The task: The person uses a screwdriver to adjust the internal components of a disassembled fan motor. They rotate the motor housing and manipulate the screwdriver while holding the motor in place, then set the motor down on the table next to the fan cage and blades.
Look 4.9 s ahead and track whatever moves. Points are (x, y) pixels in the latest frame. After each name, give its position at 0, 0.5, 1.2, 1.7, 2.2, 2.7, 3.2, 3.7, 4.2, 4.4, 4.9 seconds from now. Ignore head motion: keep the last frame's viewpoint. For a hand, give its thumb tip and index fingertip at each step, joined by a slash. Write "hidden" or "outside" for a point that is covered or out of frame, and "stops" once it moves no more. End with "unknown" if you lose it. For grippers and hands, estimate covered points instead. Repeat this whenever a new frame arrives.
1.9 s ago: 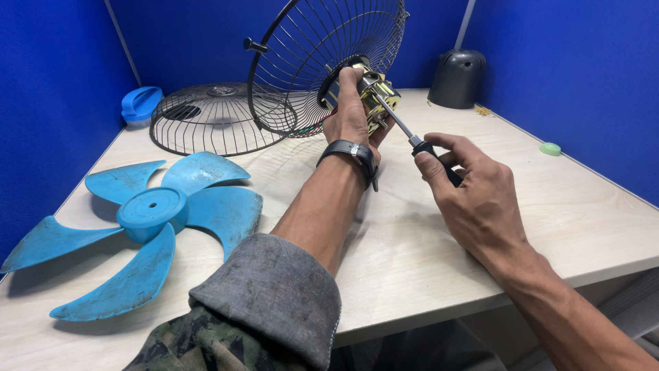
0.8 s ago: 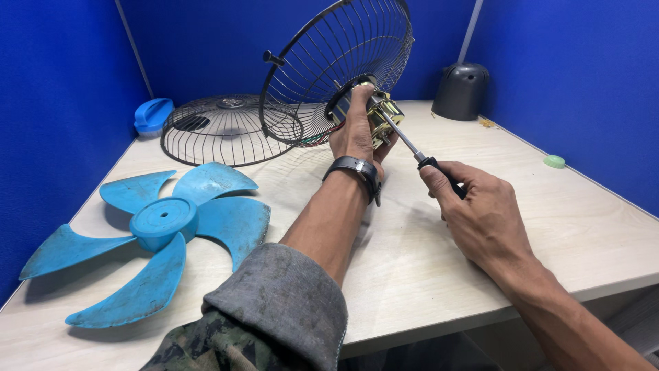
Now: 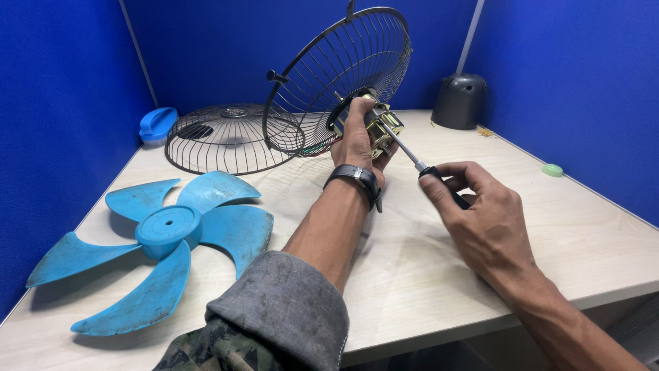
brass fan motor with attached wire cage: (364, 114) (365, 115) (361, 112) (362, 110) (359, 103) (359, 106) (367, 111) (388, 119) (381, 125) (377, 125) (383, 122)
black-handled screwdriver: (427, 172) (429, 173) (433, 170) (440, 170) (437, 184) (438, 188) (433, 191) stops
left hand: (369, 101)/(375, 118) (370, 100)/(374, 118) (363, 95)/(375, 111) (348, 92)/(376, 99) (333, 92)/(365, 96) (333, 96)/(370, 97) (334, 100)/(378, 105) (360, 103)/(396, 119) (356, 114)/(392, 121) (351, 118)/(387, 123) (356, 116)/(389, 118)
right hand: (427, 187)/(434, 183) (427, 191)/(441, 173) (439, 182)/(436, 190) (443, 188)/(451, 190) (438, 201)/(448, 192) (434, 205)/(450, 200) (406, 155)/(423, 124) (399, 148)/(413, 121) (393, 155)/(404, 130) (389, 153)/(399, 130) (396, 150)/(405, 125)

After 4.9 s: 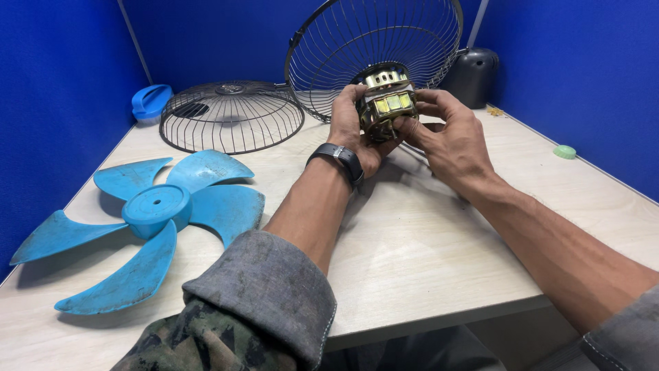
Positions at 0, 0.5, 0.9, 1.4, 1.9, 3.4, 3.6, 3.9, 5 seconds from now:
brass fan motor with attached wire cage: (387, 95) (391, 82) (392, 78) (377, 72) (381, 82) (393, 81) (394, 76) (398, 71) (374, 50)
left hand: (359, 88)/(394, 91) (361, 76)/(398, 78) (357, 81)/(392, 85) (335, 89)/(373, 82) (339, 99)/(373, 102) (360, 95)/(385, 101) (359, 91)/(387, 96) (364, 80)/(394, 90) (343, 51)/(343, 86)
right hand: (401, 125)/(412, 98) (404, 107)/(415, 78) (404, 105)/(412, 75) (391, 115)/(402, 67) (398, 114)/(401, 85) (414, 100)/(410, 78) (397, 106)/(413, 66) (385, 112)/(415, 61) (368, 92)/(396, 21)

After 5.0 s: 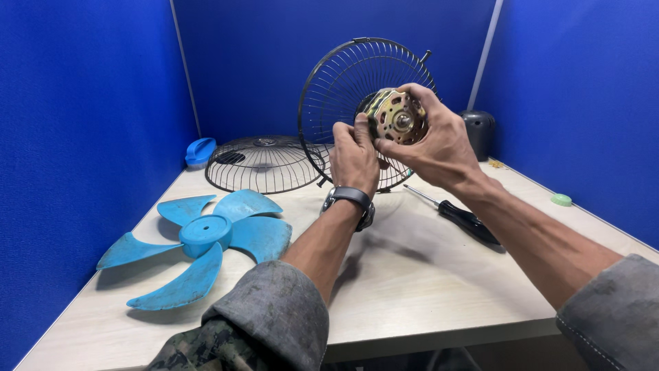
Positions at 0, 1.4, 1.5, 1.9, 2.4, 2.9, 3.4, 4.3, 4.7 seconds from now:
brass fan motor with attached wire cage: (387, 114) (369, 147) (371, 147) (385, 155) (399, 159) (392, 165) stops
left hand: (362, 113)/(362, 140) (339, 126)/(349, 154) (340, 125)/(347, 153) (354, 134)/(357, 158) (367, 139)/(371, 158) (341, 139)/(343, 156) (368, 145)/(363, 173) (339, 179)/(316, 179) (344, 182)/(322, 195)
right hand: (383, 145)/(405, 91) (366, 162)/(387, 112) (367, 163)/(389, 112) (424, 181)/(430, 165) (457, 204)/(464, 188) (419, 205)/(433, 198) (382, 189)/(376, 198) (425, 186)/(445, 180) (430, 187)/(444, 179)

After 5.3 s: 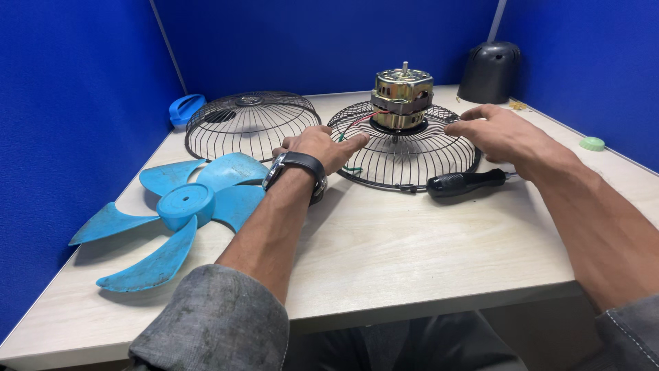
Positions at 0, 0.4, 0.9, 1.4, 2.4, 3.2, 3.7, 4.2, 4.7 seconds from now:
brass fan motor with attached wire cage: (401, 108) (405, 106) (411, 106) (422, 99) (415, 107) (417, 102) (410, 100) (407, 88) (420, 103)
left hand: (368, 139)/(330, 136) (377, 143)/(328, 139) (409, 72)/(401, 43) (446, 87)/(413, 38) (368, 93)/(361, 88) (445, 104)/(392, 81) (426, 108)/(380, 72) (427, 86)/(372, 29) (500, 125)/(506, 91)
right hand: (449, 130)/(462, 122) (452, 129)/(466, 124) (462, 98)/(466, 84) (455, 101)/(458, 91) (498, 120)/(506, 126) (489, 118)/(493, 137) (521, 109)/(526, 101) (503, 113)/(507, 103) (503, 140)/(503, 133)

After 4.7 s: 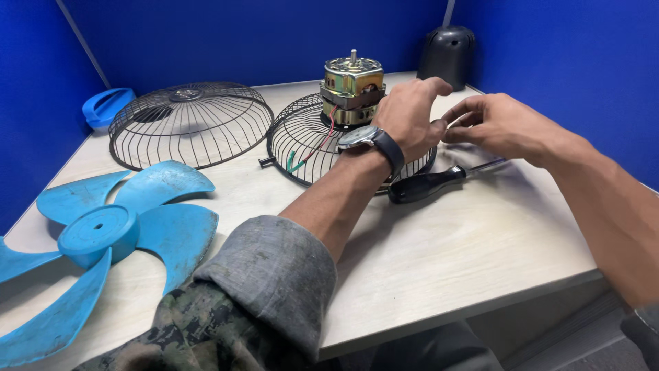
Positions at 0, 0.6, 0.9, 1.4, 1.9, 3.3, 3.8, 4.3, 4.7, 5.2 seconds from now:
brass fan motor with attached wire cage: (351, 101) (351, 101) (351, 101) (351, 101) (351, 101) (355, 102) (366, 80) stops
small yellow spoked gear: hidden (458, 148) (477, 147) stops
small green cap: hidden hidden (527, 127) (513, 136) (499, 144) stops
small brass screw: (408, 92) (408, 92) (408, 92) (408, 92) (408, 92) (408, 92) (423, 77) (439, 79) (455, 81) (479, 84)
left hand: (443, 122)/(446, 87) (450, 157)/(452, 143) (465, 159)/(465, 142) (474, 157)/(470, 140) (386, 80)/(315, 31) (384, 116)/(311, 60) (450, 115)/(439, 109) (465, 92)/(453, 92) (454, 81)/(432, 83) (452, 77)/(437, 74)
right hand: (447, 137)/(447, 128) (467, 145)/(473, 119) (522, 139)/(520, 120) (487, 148)/(482, 131) (460, 124)/(463, 125) (432, 108)/(434, 104) (434, 98)/(433, 78) (438, 105)/(437, 94) (445, 104)/(449, 106) (470, 86)/(459, 83)

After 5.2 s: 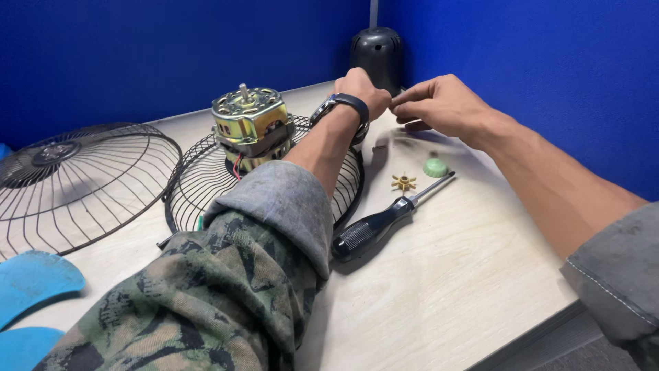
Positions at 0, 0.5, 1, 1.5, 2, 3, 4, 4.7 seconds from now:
black plastic motor cover: (376, 61) (376, 61) (392, 51) (366, 56) (331, 68) (328, 96) stops
left hand: (383, 99)/(369, 94) (382, 78)/(351, 63) (382, 76)/(351, 52) (372, 67)/(334, 56) (349, 65)/(304, 73) (325, 178)/(336, 146) (165, 214)/(153, 190) (133, 287)/(131, 278)
right hand: (401, 111)/(392, 105) (416, 92)/(432, 58) (421, 93)/(431, 48) (400, 100)/(400, 52) (377, 117)/(364, 67) (418, 162)/(412, 149) (294, 200)/(300, 185) (330, 185)/(337, 174)

